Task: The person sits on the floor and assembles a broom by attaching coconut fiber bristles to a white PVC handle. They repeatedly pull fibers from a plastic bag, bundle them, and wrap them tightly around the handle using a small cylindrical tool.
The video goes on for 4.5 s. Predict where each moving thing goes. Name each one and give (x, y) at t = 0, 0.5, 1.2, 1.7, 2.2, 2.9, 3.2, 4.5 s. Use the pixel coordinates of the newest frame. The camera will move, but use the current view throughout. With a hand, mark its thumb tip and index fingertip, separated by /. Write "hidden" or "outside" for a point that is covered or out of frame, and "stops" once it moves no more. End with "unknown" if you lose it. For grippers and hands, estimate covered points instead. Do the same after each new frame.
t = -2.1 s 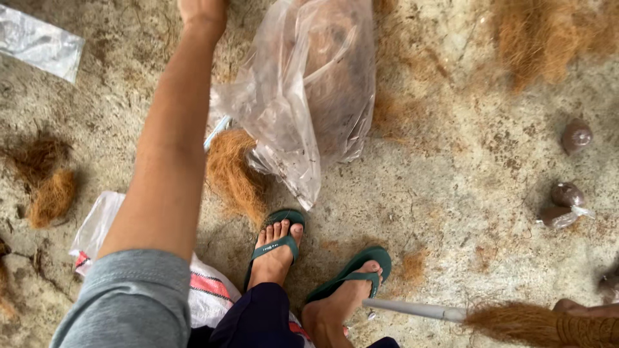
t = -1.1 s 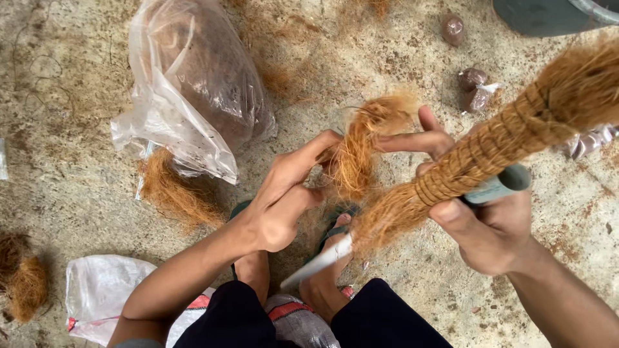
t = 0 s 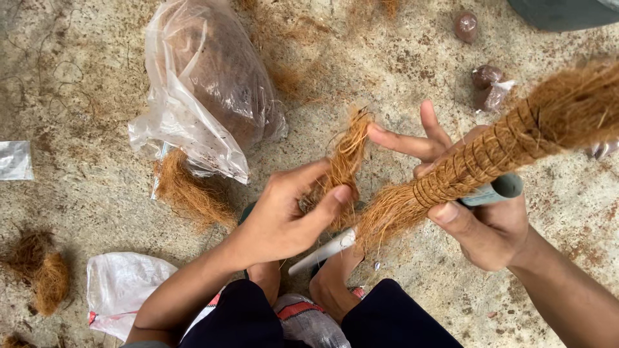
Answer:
white PVC pole wrapped in coconut fiber: (455, 176) (451, 170) (441, 173) (438, 156) (383, 186) (396, 175) (406, 171) (413, 185)
short gray pipe spool with black thread: (491, 190) (490, 181) (471, 187) (470, 166) (408, 200) (424, 182) (436, 176) (444, 192)
tuft of coconut fiber: (343, 162) (352, 162) (320, 148) (331, 186) (336, 140) (335, 165) (339, 169) (348, 181)
left hand: (340, 192)/(342, 196) (338, 197)/(330, 195) (317, 175)/(325, 174) (325, 202)/(338, 205) (342, 180)/(356, 169) (306, 147)/(309, 135) (271, 128)/(266, 108) (321, 158)/(328, 135)
right hand: (422, 206)/(411, 182) (433, 200)/(423, 180) (422, 208)/(428, 115) (421, 191)/(416, 126) (378, 215)/(370, 149) (392, 208)/(402, 195) (402, 197)/(391, 170) (408, 212)/(402, 186)

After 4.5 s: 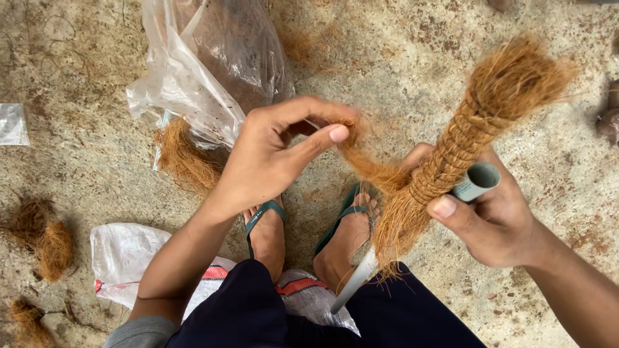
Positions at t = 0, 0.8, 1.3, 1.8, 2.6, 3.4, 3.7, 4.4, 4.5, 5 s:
white PVC pole wrapped in coconut fiber: (440, 172) (447, 170) (443, 159) (477, 128) (480, 99) (469, 160) (422, 196) outside outside outside
short gray pipe spool with black thread: (475, 182) (487, 175) (473, 172) (515, 141) (515, 114) (506, 175) (449, 220) outside outside outside
tuft of coconut fiber: (368, 164) (382, 150) (355, 110) (319, 106) (347, 144) (364, 140) (412, 138) hidden outside outside
left hand: (339, 137)/(348, 112) outside (354, 109)/(371, 87) (320, 78)/(344, 63) (338, 142)/(348, 103) (361, 142)/(357, 73) (406, 164)/(420, 94) unknown
right hand: (431, 201)/(427, 173) (441, 195)/(434, 165) (423, 185)/(427, 153) (470, 147)/(475, 121) (477, 114)/(485, 110) (451, 191)/(449, 159) (412, 236)/(403, 184) outside outside outside

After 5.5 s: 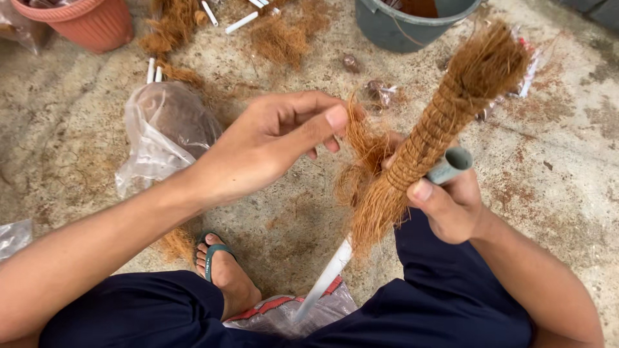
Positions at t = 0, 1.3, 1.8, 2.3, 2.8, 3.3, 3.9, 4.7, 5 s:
white PVC pole wrapped in coconut fiber: (411, 162) (394, 190) (383, 195) (373, 192) (378, 189) (369, 175) (351, 157) (377, 140) (367, 148)
short gray pipe spool with black thread: (448, 166) (426, 193) (412, 203) (399, 200) (407, 190) (396, 171) (374, 159) (402, 139) (390, 149)
tuft of coconut fiber: (365, 145) (345, 185) (337, 193) (322, 179) (337, 189) (325, 180) (314, 190) (320, 144) (322, 172)
left hand: (333, 126)/(343, 142) (294, 143)/(305, 136) (312, 182)/(319, 179) (269, 138)/(283, 142) (251, 120)/(251, 119) (304, 181)/(300, 178) (319, 192)/(316, 196) (309, 158)/(316, 160) (305, 180)/(318, 182)
right hand: (417, 186)/(401, 157) (392, 214)/(379, 184) (381, 225)/(365, 189) (373, 223)/(357, 185) (379, 215)/(361, 187) (367, 192)/(354, 166) (357, 174)/(348, 155) (382, 149)/(369, 125) (373, 163)/(356, 129)

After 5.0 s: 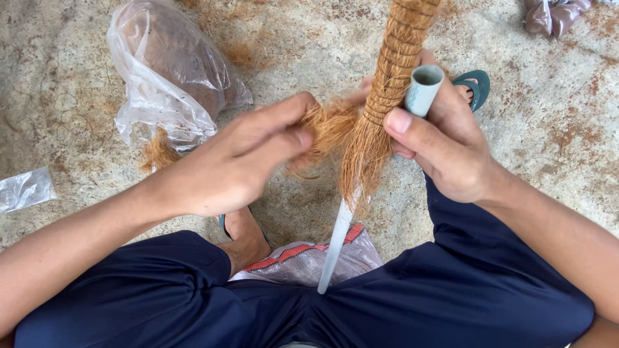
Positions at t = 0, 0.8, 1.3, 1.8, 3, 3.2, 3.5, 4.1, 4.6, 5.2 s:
white PVC pole wrapped in coconut fiber: (387, 92) (400, 77) (423, 71) (389, 89) (402, 74) (398, 79) (401, 69) (399, 48) (393, 47) (398, 55)
short gray pipe spool with black thread: (422, 94) (437, 78) (467, 68) (423, 92) (440, 77) (437, 78) (436, 71) (445, 44) (441, 50) (450, 60)
tuft of coconut fiber: (324, 129) (327, 133) (313, 96) (321, 99) (309, 109) (307, 124) (298, 124) (342, 132) (360, 111) (371, 124)
left hand: (302, 141)/(319, 140) (326, 127)/(332, 141) (298, 94)/(303, 92) (327, 131)/(321, 127) (315, 120)/(319, 66) (318, 104)/(325, 83) (307, 82)/(317, 66) (353, 125)/(359, 100) (365, 96)/(348, 82) (351, 95)/(350, 70)
right hand: (394, 116)/(374, 63) (408, 98)/(392, 55) (429, 85)/(417, 33) (397, 115)/(379, 49) (412, 99)/(395, 56) (409, 98)/(393, 56) (409, 89)/(400, 47) (416, 53)/(413, 45) (406, 58)/(401, 48) (390, 77)/(403, 29)

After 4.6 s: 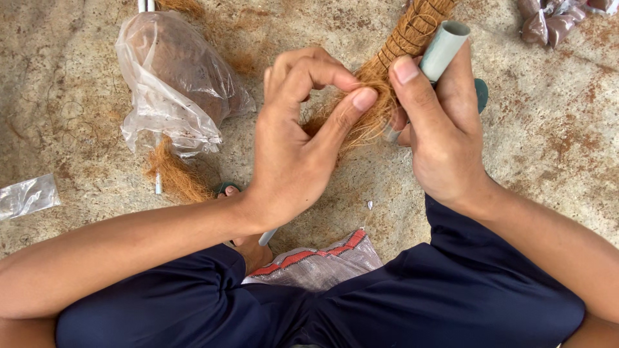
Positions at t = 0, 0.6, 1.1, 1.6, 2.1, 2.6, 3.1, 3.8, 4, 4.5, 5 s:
white PVC pole wrapped in coconut fiber: (395, 53) (400, 61) (416, 60) (451, 44) (453, 45) (399, 76) (362, 60) (384, 93) (379, 94) (363, 87) (366, 85)
short gray pipe spool with black thread: (440, 56) (449, 66) (481, 58) (551, 34) (547, 35) (463, 80) (465, 85) (446, 109) (446, 105) (471, 93) (423, 87)
tuft of coconut fiber: (363, 114) (373, 127) (376, 107) (387, 113) (391, 110) (358, 108) (334, 91) (339, 163) (341, 162) (325, 168) (323, 162)
left hand: (368, 100)/(351, 87) (354, 99)/(353, 75) (369, 130)/(358, 76) (369, 151)/(344, 126) (240, 61)/(229, 23) (385, 127)/(367, 94) (355, 104)/(346, 90) (347, 120)/(363, 97) (348, 113)/(354, 113) (314, 106)/(318, 148) (330, 101)/(359, 100)
right hand: (406, 64)/(402, 55) (391, 81)/(404, 37) (422, 69)/(433, 52) (493, 40)/(498, 41) (484, 37)/(492, 22) (399, 91)/(402, 86) (403, 89)/(426, 81) (368, 120)/(370, 112) (377, 127)/(374, 123) (386, 110)/(403, 83) (371, 124)/(360, 96)

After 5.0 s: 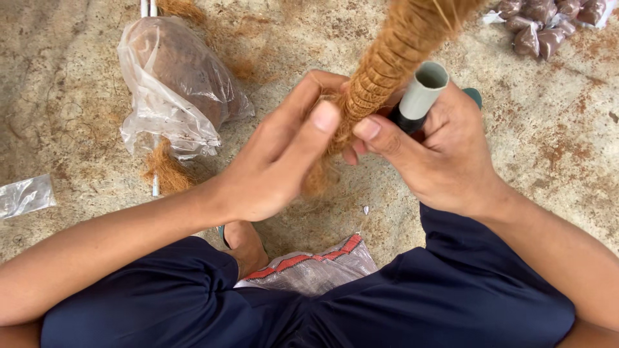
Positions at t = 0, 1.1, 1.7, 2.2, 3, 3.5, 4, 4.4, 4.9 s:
white PVC pole wrapped in coconut fiber: (366, 92) (372, 84) (425, 48) (401, 59) (380, 68) (379, 73) (367, 75) (360, 79) (370, 64)
short gray pipe spool with black thread: (420, 95) (431, 76) (499, 49) (464, 54) (436, 62) (436, 69) (406, 72) (431, 91) (435, 99)
tuft of coconut fiber: (324, 164) (317, 164) (220, 49) (346, 117) (359, 106) (366, 119) (356, 122) (349, 105) (358, 86)
left hand: (332, 106)/(358, 106) (326, 107)/(354, 132) (151, 4)/outside (365, 125)/(370, 93) (360, 111)/(351, 88) (350, 109)/(351, 90) (347, 106)/(341, 105) (350, 102)/(346, 97) (353, 88)/(351, 66)
right hand: (370, 128)/(359, 102) (375, 108)/(356, 76) (433, 67)/(417, 43) (413, 74)/(397, 48) (393, 89)/(371, 61) (388, 100)/(372, 71) (364, 94)/(356, 71) (399, 78)/(412, 74) (384, 101)/(416, 90)

